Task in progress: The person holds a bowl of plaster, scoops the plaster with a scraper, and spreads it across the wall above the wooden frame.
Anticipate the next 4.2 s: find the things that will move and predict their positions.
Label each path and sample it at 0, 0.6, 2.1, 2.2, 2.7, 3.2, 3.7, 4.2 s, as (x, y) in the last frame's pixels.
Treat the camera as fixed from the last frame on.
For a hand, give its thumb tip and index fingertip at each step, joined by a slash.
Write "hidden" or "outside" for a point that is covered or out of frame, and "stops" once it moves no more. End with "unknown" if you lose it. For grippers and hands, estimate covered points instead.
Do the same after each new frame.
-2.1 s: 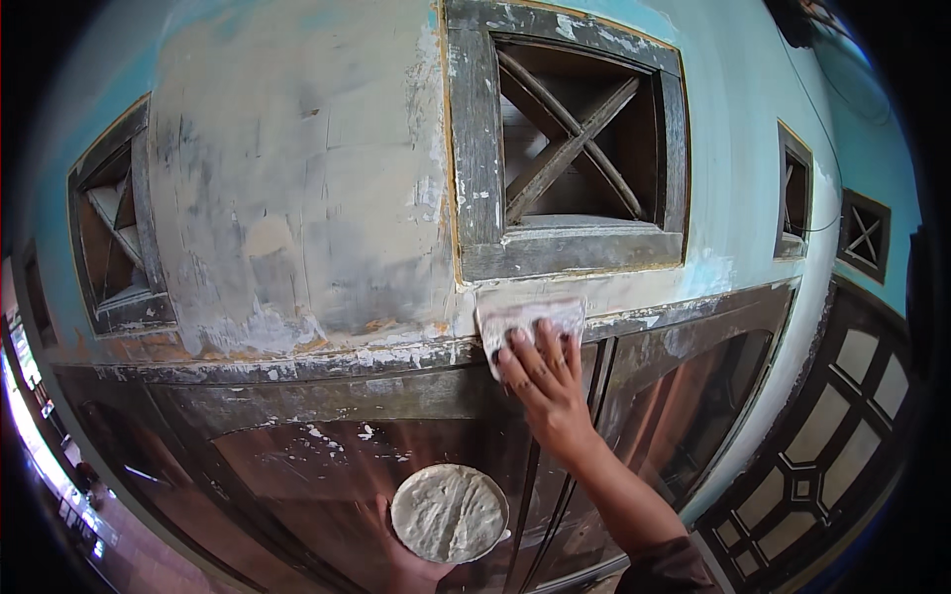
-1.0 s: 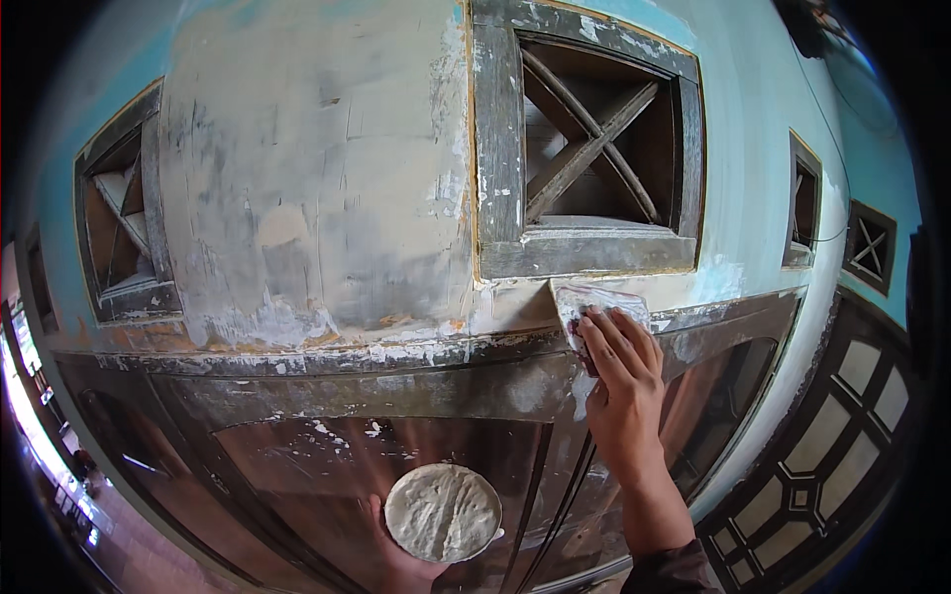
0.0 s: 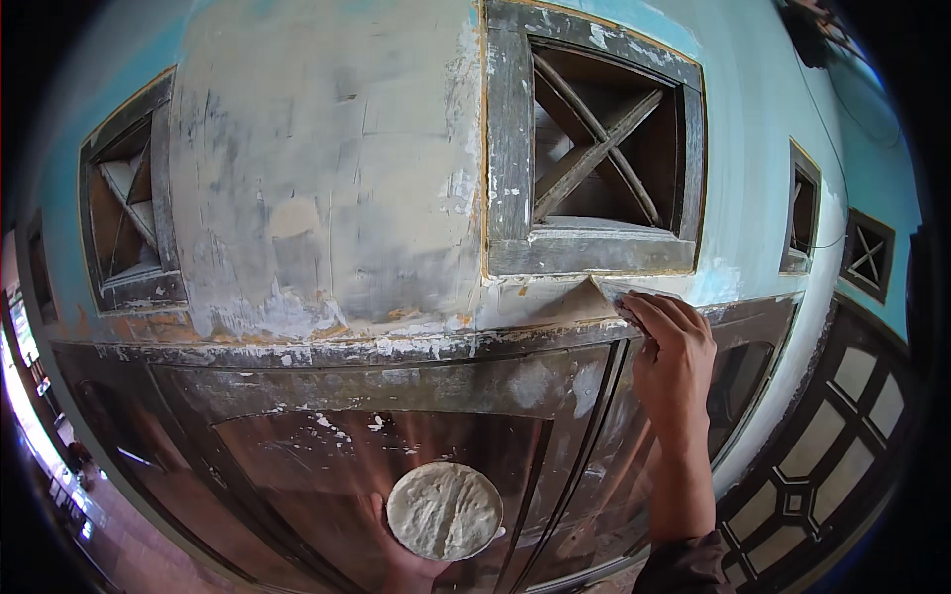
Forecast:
plaster-covered red scraper: (624, 303) (570, 303) (530, 349) (528, 328) (530, 317) (528, 325) (529, 338) (555, 340)
right hand: (651, 334)/(634, 297) (596, 328)/(572, 291) (522, 394)/(506, 359) (521, 380)/(504, 343) (524, 372)/(510, 334) (520, 376)/(507, 338) (523, 384)/(508, 349) (548, 380)/(536, 347)

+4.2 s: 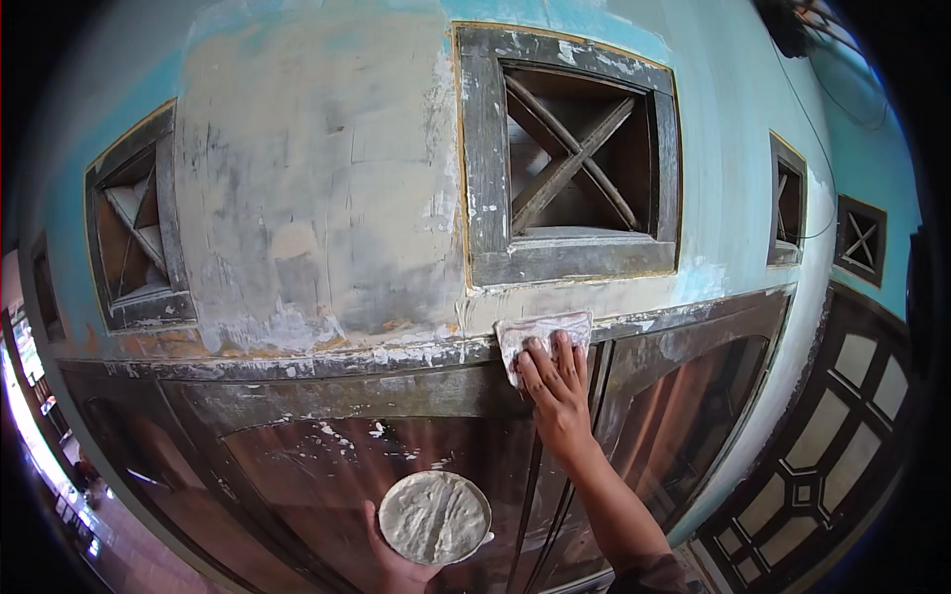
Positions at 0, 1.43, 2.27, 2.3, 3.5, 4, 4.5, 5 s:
round bowl of plaster: (435, 518) (439, 516) hidden hidden (452, 514) (496, 533) (501, 540) (476, 531)
plaster-covered red scraper: (542, 345) (592, 338) (625, 333) (627, 334) (670, 307) (630, 432) (567, 513) (502, 546)
right hand: (538, 383)/(524, 352) (590, 372)/(576, 341) (624, 362)/(612, 335) (626, 363)/(614, 338) (663, 334)/(658, 306) (647, 449)/(645, 431) (586, 535)/(573, 516) (544, 577)/(502, 555)

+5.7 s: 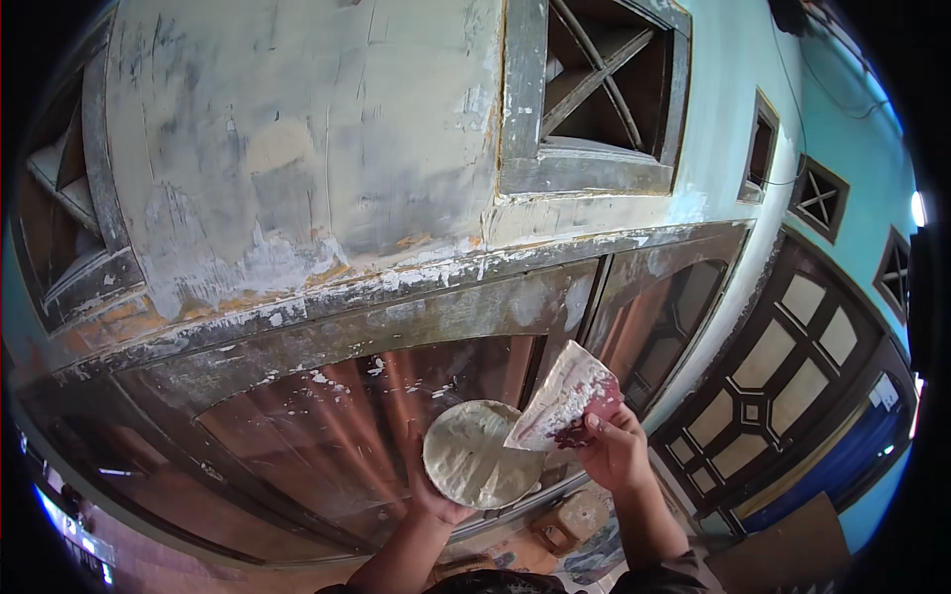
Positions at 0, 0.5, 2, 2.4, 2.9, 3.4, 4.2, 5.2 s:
round bowl of plaster: (483, 454) (460, 468) (455, 452) (455, 451) (451, 449) (451, 452) (439, 464) (439, 472)
plaster-covered red scraper: (568, 402) (615, 318) (557, 238) (570, 255) (574, 252) (567, 252) (536, 274) (510, 286)
left hand: (411, 429)/(466, 414) (387, 441)/(450, 427) (385, 430)/(444, 412) (383, 429)/(443, 411) (378, 429)/(437, 408) (380, 433)/(439, 413) (365, 444)/(427, 425) (364, 452)/(426, 435)
right hand: (594, 417)/(583, 400) (610, 343)/(615, 313) (554, 283)/(549, 244) (552, 295)/(559, 256) (557, 292)/(559, 250) (551, 295)/(553, 251) (523, 307)/(511, 279) (507, 321)/(492, 291)

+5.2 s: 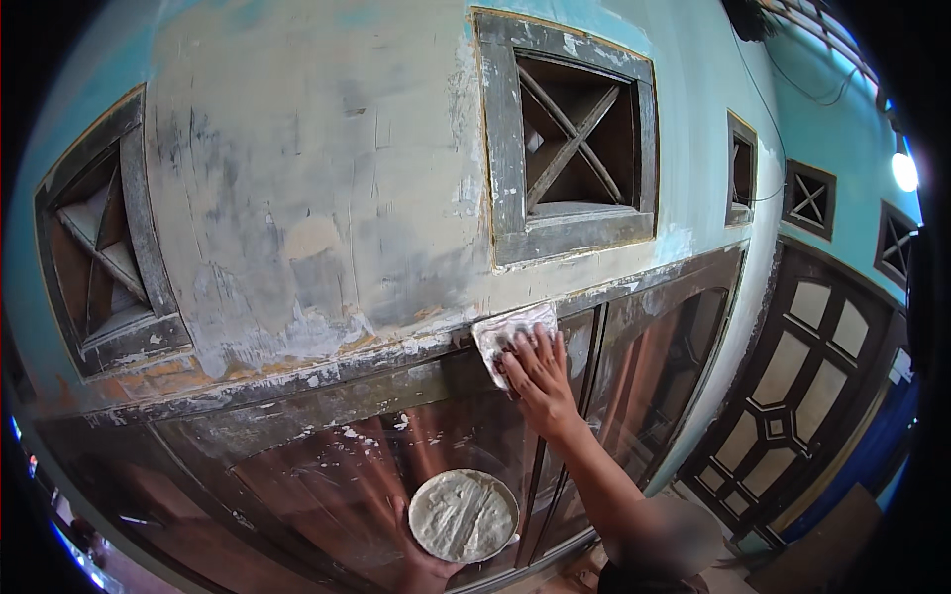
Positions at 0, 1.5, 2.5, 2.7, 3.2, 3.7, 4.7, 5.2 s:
round bowl of plaster: (464, 515) (504, 496) (507, 488) (507, 487) (505, 488) (516, 487) (553, 499) (546, 500)
plaster-covered red scraper: (516, 342) (579, 311) (634, 282) (633, 275) (636, 283) (635, 289) (611, 444) (594, 466)
left hand: (392, 500)/(449, 482) (437, 489)/(493, 464) (442, 482)/(495, 456) (442, 481)/(495, 456) (440, 482)/(492, 457) (450, 478)/(505, 455) (493, 488)/(540, 470) (480, 488)/(532, 468)
right hand: (516, 373)/(499, 348) (569, 341)/(568, 319) (623, 304)/(625, 285) (626, 300)/(621, 279) (632, 304)/(627, 283) (630, 311)/(627, 289) (618, 455)/(615, 446) (605, 481)/(597, 464)

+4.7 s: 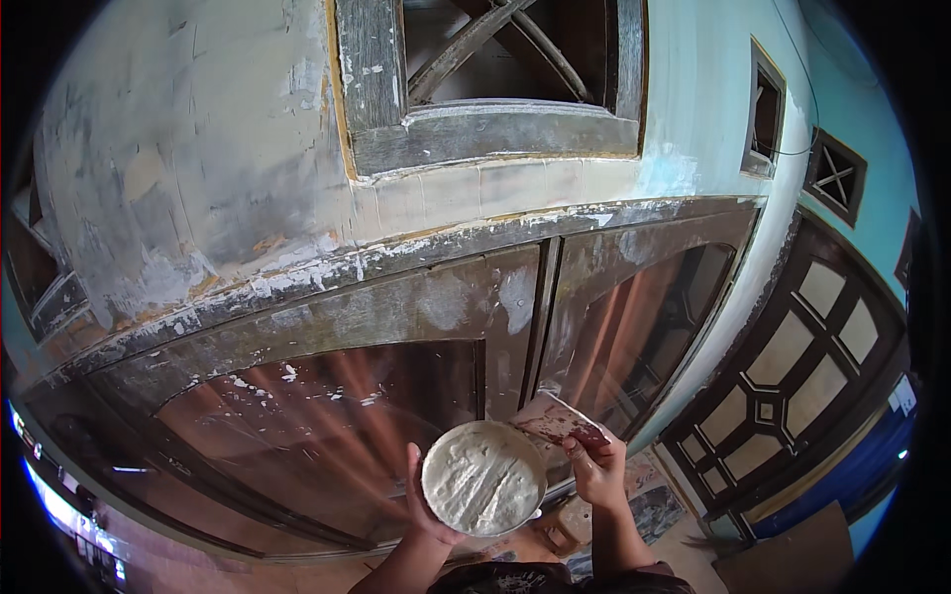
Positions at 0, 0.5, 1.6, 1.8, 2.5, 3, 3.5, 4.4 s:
round bowl of plaster: (483, 478) (473, 479) (400, 491) (384, 496) (350, 495) (348, 494) (365, 498) (423, 476)
plaster-covered red scraper: (560, 425) (534, 449) (431, 507) (409, 510) (370, 513) (372, 500) (414, 451) (485, 417)
left hand: (415, 454)/(471, 441) (400, 452)/(459, 439) (337, 462)/(387, 449) (323, 463)/(372, 451) (294, 472)/(331, 456) (293, 473)/(327, 457) (306, 468)/(343, 458) (355, 448)/(410, 434)
right hand: (566, 441)/(564, 428) (547, 468)/(537, 447) (473, 537)/(438, 515) (448, 536)/(414, 516) (408, 536)/(373, 517) (411, 522)/(372, 503) (440, 460)/(429, 439) (516, 421)/(497, 399)

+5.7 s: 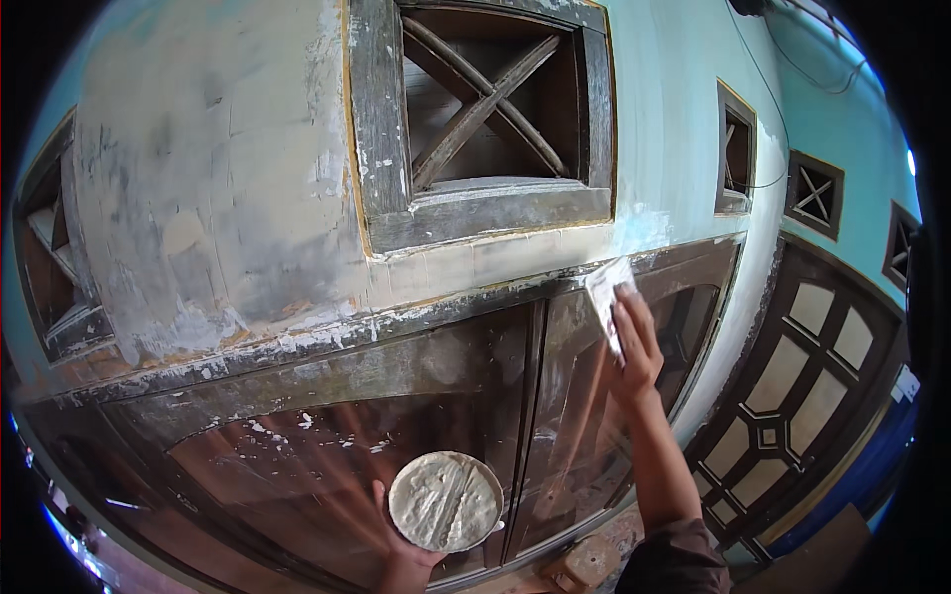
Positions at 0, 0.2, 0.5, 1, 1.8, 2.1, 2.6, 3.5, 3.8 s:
plaster-covered red scraper: (611, 301) (619, 270) (621, 247) (613, 265) (635, 257) (617, 282) (617, 280) (574, 292) (559, 265)
right hand: (610, 331)/(610, 303) (624, 297)/(617, 275) (624, 276)/(616, 253) (613, 300)/(602, 266) (627, 294)/(622, 266) (620, 306)/(612, 280) (616, 307)/(615, 282) (569, 325)/(561, 297) (559, 310)/(550, 275)

